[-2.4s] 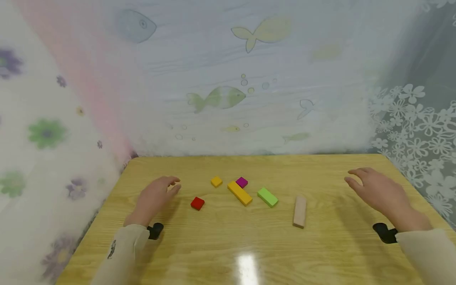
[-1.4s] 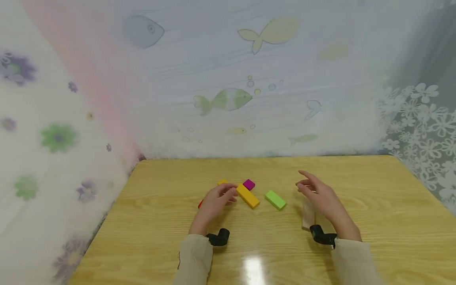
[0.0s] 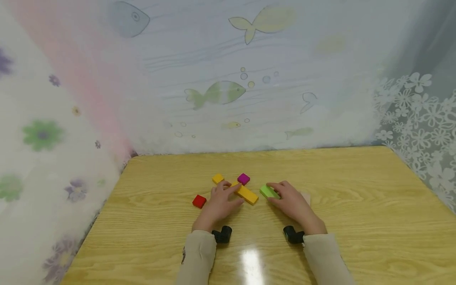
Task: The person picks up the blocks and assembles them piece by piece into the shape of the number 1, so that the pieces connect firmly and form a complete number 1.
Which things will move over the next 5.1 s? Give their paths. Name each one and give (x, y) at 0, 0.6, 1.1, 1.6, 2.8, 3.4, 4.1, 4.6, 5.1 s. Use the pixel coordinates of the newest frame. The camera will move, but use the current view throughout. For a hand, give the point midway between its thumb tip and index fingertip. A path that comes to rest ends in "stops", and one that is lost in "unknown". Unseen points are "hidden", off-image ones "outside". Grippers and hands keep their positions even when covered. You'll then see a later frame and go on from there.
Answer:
long yellow block: (246, 193) (247, 201) (248, 211) (246, 221) (249, 230) stops
green rectangular block: (269, 193) (271, 194) (270, 196) (266, 199) (249, 211) stops
left hand: (240, 191) (239, 201) (239, 213) (237, 223) (238, 230) stops
right hand: (265, 191) (267, 190) (267, 191) (262, 194) (245, 208) (244, 208) (244, 207) (246, 204) (260, 195)

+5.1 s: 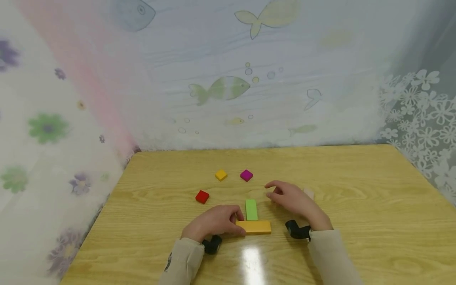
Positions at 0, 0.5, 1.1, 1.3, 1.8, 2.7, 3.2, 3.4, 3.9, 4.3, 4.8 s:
long plain wooden block: (309, 196) (309, 196) (309, 196) (309, 196) (306, 204) (304, 203) (301, 201) (300, 201) (295, 200) (285, 201) (283, 201)
right hand: (264, 192) (280, 185) (294, 184) (296, 184) (301, 183) (300, 187) (294, 189) (294, 190) (291, 187) (281, 189) (278, 189)

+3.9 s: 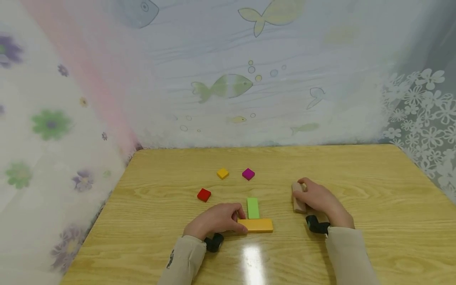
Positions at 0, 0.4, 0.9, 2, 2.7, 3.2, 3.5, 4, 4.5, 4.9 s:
long plain wooden block: (299, 198) (289, 199) (286, 199) (274, 197) (272, 193) (272, 189) (270, 188) (268, 187) (265, 186) (264, 185)
right hand: (293, 186) (283, 188) (280, 187) (270, 186) (268, 181) (268, 178) (268, 176) (265, 176) stops

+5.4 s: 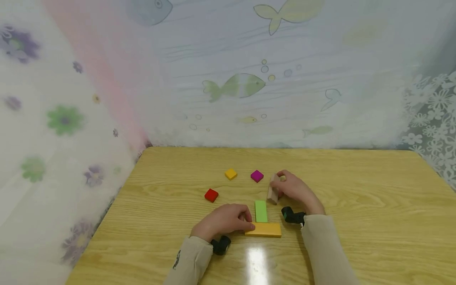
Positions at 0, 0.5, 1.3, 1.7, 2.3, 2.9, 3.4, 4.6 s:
long plain wooden block: (274, 189) (271, 188) (271, 188) (269, 188) (264, 187) (262, 186) (261, 187) (263, 191)
small purple square block: (257, 176) (257, 176) (257, 176) (257, 176) (254, 175) (250, 175) stops
right hand: (272, 178) (269, 178) (268, 179) (267, 179) (262, 178) (258, 179) (257, 180) (259, 185)

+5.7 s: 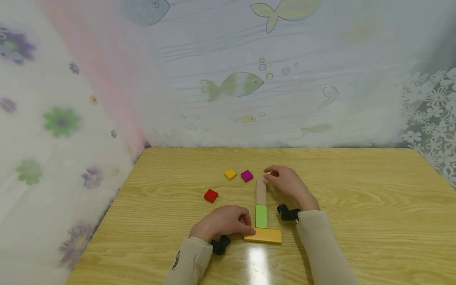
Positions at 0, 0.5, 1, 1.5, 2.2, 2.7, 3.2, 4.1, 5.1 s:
small purple square block: (247, 176) (247, 176) (247, 176) (247, 176) (247, 177) (247, 177) (249, 173) (257, 168) (259, 170)
right hand: (262, 174) (256, 172) (252, 170) (246, 170) (241, 179) (242, 177) (245, 174) (255, 168) (257, 168)

